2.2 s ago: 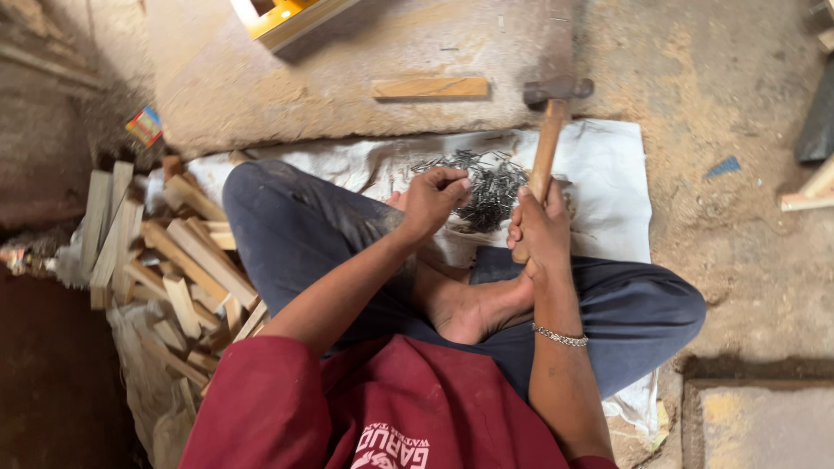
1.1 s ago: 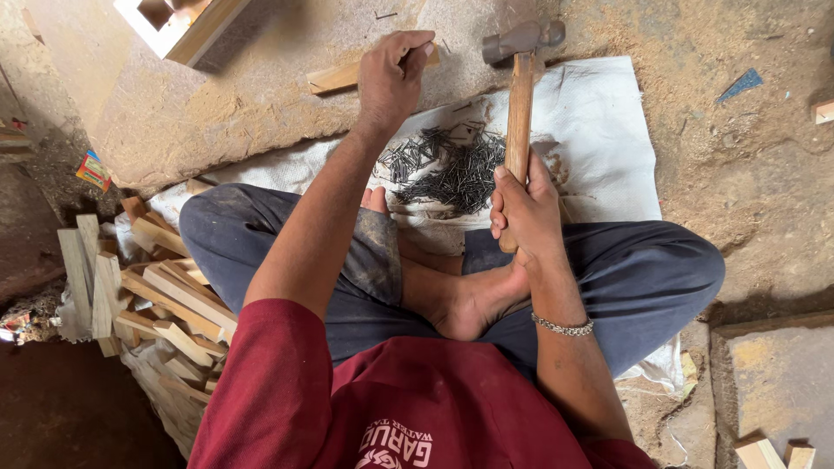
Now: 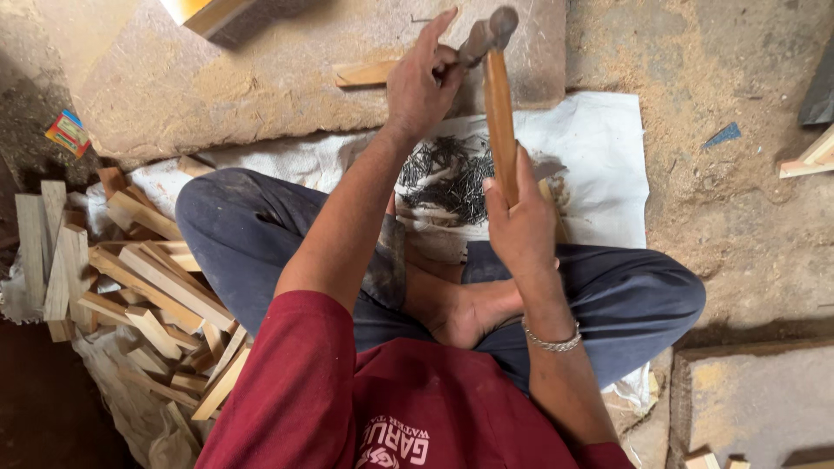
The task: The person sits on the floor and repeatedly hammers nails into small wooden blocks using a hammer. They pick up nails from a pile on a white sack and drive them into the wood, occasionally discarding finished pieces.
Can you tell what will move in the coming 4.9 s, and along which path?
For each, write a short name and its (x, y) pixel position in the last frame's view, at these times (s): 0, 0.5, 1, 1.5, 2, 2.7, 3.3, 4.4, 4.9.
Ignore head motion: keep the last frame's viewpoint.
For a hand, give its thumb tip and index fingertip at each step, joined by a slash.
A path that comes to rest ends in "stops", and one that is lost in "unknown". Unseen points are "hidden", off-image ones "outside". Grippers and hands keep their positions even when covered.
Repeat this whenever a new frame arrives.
ball-peen hammer with wooden handle: (498, 102) (581, 111) (534, 135) (532, 151) (525, 210) (554, 127) (542, 129) (545, 143) (544, 142)
tan wooden block: (391, 73) (395, 70) (397, 72) (427, 62) hidden hidden hidden hidden hidden
left hand: (464, 65)/(449, 9) (440, 66)/(436, 1) (445, 66)/(446, 9) (405, 84)/(410, 45) outside (86, 271)/(85, 283) (186, 257)/(165, 270) (423, 92)/(422, 77) (401, 92)/(389, 74)
right hand: (487, 183)/(522, 144) (511, 189)/(560, 157) (506, 204)/(512, 186) (512, 191)/(510, 184) (512, 199)/(510, 178) (537, 166)/(524, 162) (523, 167)/(514, 165) (524, 191)/(513, 185) (522, 189)/(512, 183)

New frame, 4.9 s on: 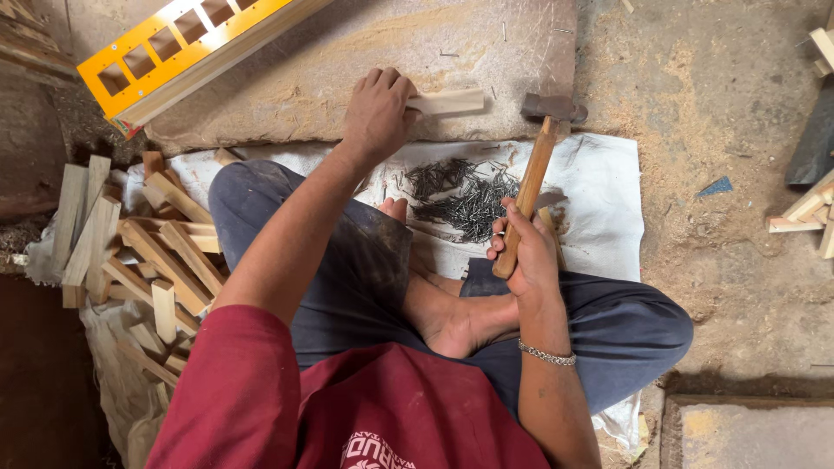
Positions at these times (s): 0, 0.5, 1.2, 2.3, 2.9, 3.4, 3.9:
ball-peen hammer with wooden handle: (536, 167) (536, 167) (536, 164) (533, 173) (531, 167) (535, 160) (505, 117)
pale wooden block: (425, 104) (429, 102) (424, 97) (424, 97) (412, 96) stops
small dark nail: hidden hidden hidden (463, 121) (471, 90) stops
left hand: (415, 112)/(406, 96) (423, 113)/(418, 100) (462, 218)/(462, 212) (462, 120)/(468, 115) (461, 88)/(473, 82) (470, 94)/(478, 84) (474, 94)/(466, 40)
right hand: (513, 206)/(505, 202) (513, 205)/(504, 198) (514, 197)/(509, 187) (507, 209)/(503, 200) (505, 207)/(499, 198) (520, 191)/(533, 166) (488, 178)/(521, 133)

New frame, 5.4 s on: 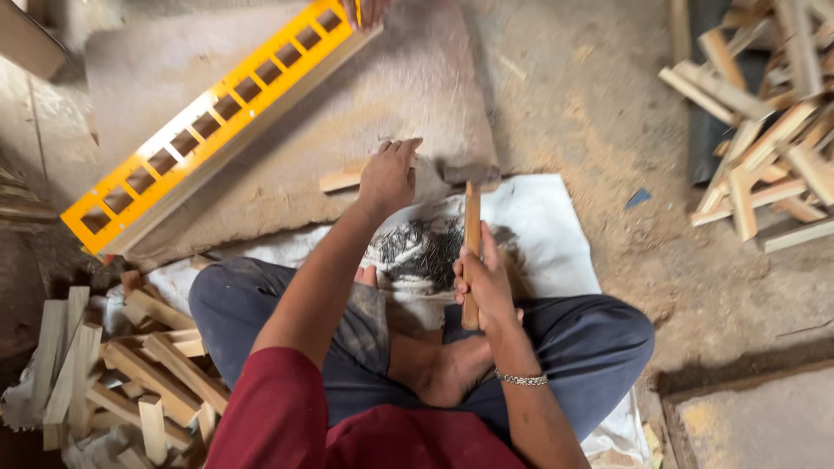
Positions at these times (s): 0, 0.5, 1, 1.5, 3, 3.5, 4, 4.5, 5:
ball-peen hammer with wooden handle: (472, 224) (477, 227) (477, 225) (476, 228) (475, 226) (473, 225) (470, 221) (447, 183) (469, 181)
pale wooden block: (365, 176) (338, 179) (355, 181) (376, 173) (376, 173) (363, 175) (365, 175) (366, 172) (373, 171)
small dark nail: hidden hidden hidden hidden (419, 196) (414, 162) (423, 164) (419, 161) hidden
left hand: (406, 168)/(418, 137) (296, 151)/(272, 151) (362, 184)/(363, 174) (420, 238)/(427, 216) (421, 196)/(422, 194) (410, 159)/(416, 157) (421, 163)/(423, 156) (424, 164)/(408, 126) (405, 164)/(401, 125)
right hand: (464, 252)/(482, 224) (468, 256)/(486, 226) (467, 254)/(485, 224) (467, 257)/(485, 227) (465, 255)/(484, 226) (464, 254)/(482, 225) (458, 255)/(480, 223) (443, 232)/(461, 192) (448, 231)/(467, 199)

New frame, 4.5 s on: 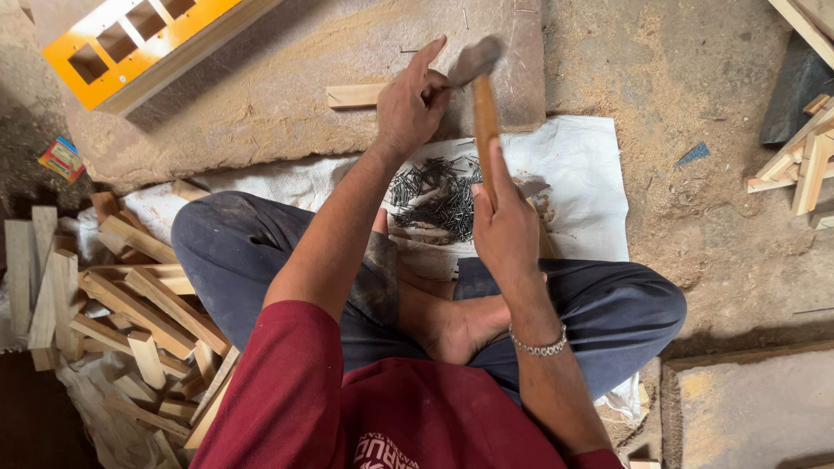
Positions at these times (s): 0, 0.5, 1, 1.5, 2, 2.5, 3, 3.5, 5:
ball-peen hammer with wooden handle: (486, 124) (517, 127) (500, 183) (498, 181) (491, 230) (506, 174) (514, 172) (513, 173) (516, 179)
pale wooden block: (382, 95) (390, 94) (382, 98) (392, 65) hidden hidden hidden hidden hidden
pale wooden block: hidden hidden hidden hidden hidden hidden hidden (66, 328) (398, 100)
left hand: (452, 90)/(439, 37) (429, 88)/(431, 35) (424, 87)/(436, 50) (394, 93)/(384, 73) outside/(832, 42) (212, 196)/(216, 186) (110, 321)/(94, 327) (58, 335)/(63, 329) (461, 222)/(452, 210)
right hand: (473, 185)/(501, 137) (482, 187)/(512, 151) (484, 219)/(510, 182) (483, 216)/(504, 182) (487, 216)/(506, 182) (491, 206)/(510, 171) (506, 196)/(519, 160) (505, 196)/(517, 165) (501, 211)/(526, 175)

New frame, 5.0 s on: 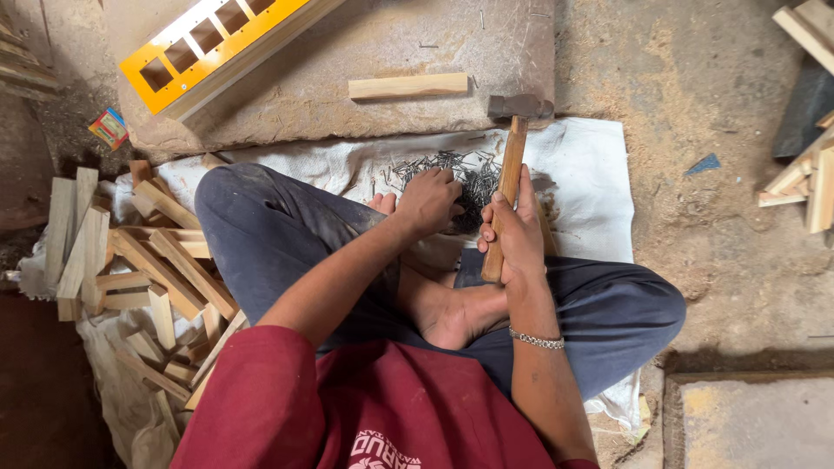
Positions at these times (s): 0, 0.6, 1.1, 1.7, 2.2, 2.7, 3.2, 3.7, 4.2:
ball-peen hammer with wooden handle: (512, 167) (510, 171) (508, 168) (508, 164) (500, 144) (491, 107) (483, 112) (505, 169) (511, 172)
pale wooden block: (408, 86) (408, 86) (408, 86) (395, 88) (397, 87) (396, 86) (397, 84) (397, 86) (362, 91)
small dark nail: hidden (454, 184) (452, 102) (453, 80) (459, 81) (459, 79) hidden hidden hidden
left hand: (460, 212)/(452, 199) (454, 183)/(456, 178) (452, 101)/(453, 99) (449, 77)/(455, 73) (459, 83)/(460, 60) (459, 84)/(444, 25) (443, 79)/(435, 26) (446, 87)/(466, 47) (331, 66)/(308, 68)
right hand: (495, 195)/(523, 166) (494, 195)/(524, 165) (492, 199)/(519, 170) (491, 196)/(517, 168) (480, 186)/(512, 148) (475, 173)/(503, 128) (468, 171)/(492, 129) (486, 195)/(515, 169) (493, 197)/(521, 169)

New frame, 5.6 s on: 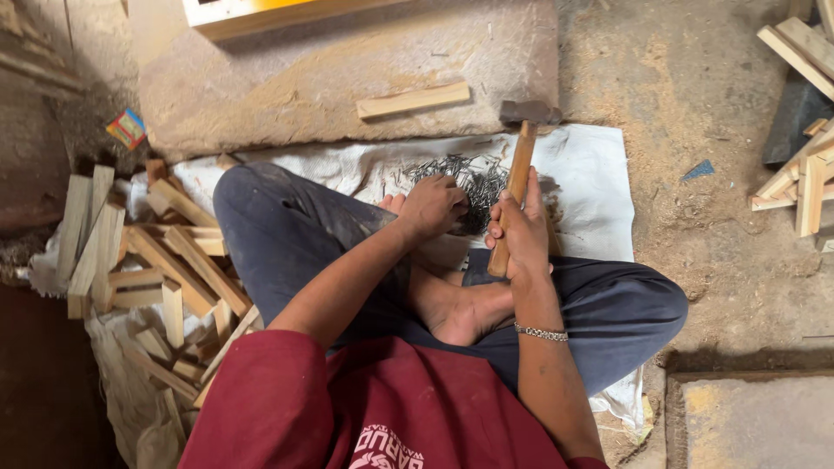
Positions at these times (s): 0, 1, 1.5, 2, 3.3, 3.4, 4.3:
ball-peen hammer with wooden handle: (519, 169) (521, 169) (521, 168) (520, 168) (513, 104) (493, 110) (508, 167)
small dark nail: hidden hidden (445, 144) (453, 93) (465, 91) (461, 90) hidden
left hand: (463, 211)/(462, 207) (416, 145)/(415, 89) (446, 139)/(442, 140) (452, 87)/(459, 87) (462, 96)/(450, 47) (465, 96)/(451, 45) (444, 90)/(444, 45)
right hand: (503, 195)/(533, 169) (504, 194)/(534, 168) (503, 195)/(532, 169) (501, 196)/(527, 171) (491, 166)/(522, 128) (477, 169)/(501, 125) (485, 204)/(519, 171)

